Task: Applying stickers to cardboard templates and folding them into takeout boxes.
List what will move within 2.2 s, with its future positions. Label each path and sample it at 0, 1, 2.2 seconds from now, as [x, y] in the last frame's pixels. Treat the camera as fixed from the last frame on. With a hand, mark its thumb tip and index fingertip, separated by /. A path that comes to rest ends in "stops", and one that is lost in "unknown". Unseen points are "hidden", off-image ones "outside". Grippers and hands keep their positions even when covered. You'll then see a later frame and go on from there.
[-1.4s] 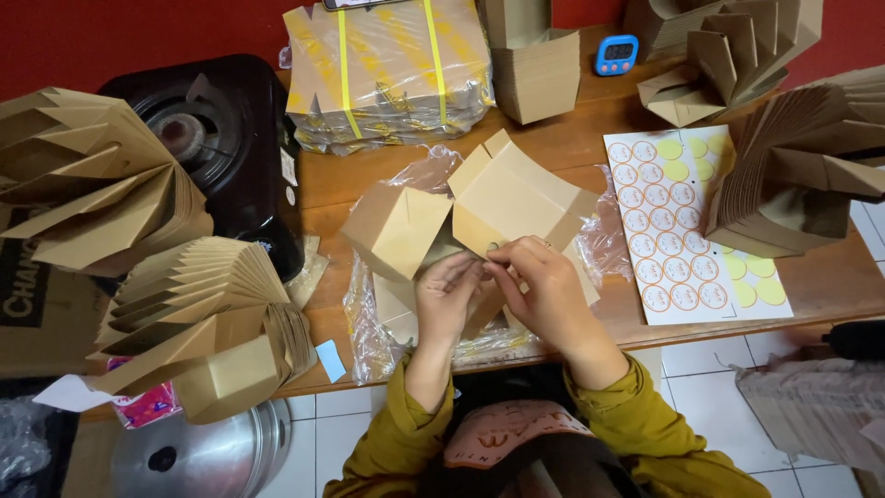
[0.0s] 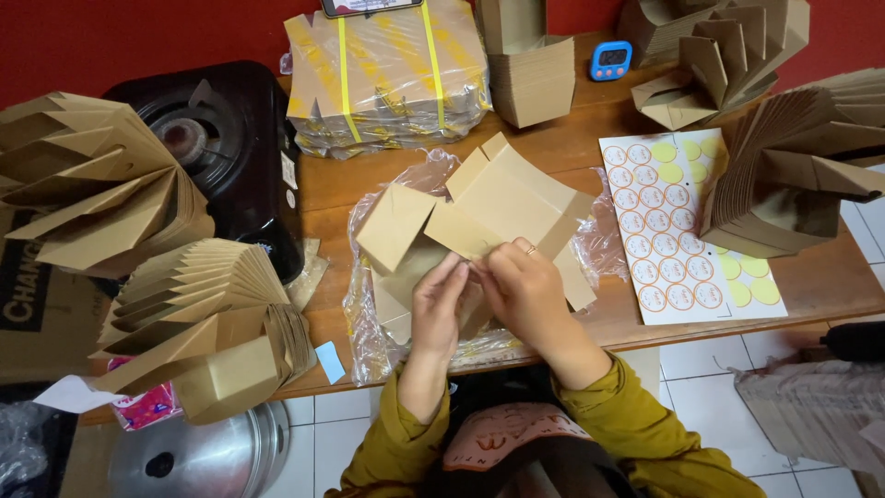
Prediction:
brown cardboard takeout box: [434, 249] [486, 265] [486, 310]
left hand: [468, 265]/[464, 245] [437, 295]/[485, 266] [419, 254]/[448, 238]
right hand: [477, 267]/[486, 278] [533, 265]/[549, 219] [538, 245]/[511, 231]

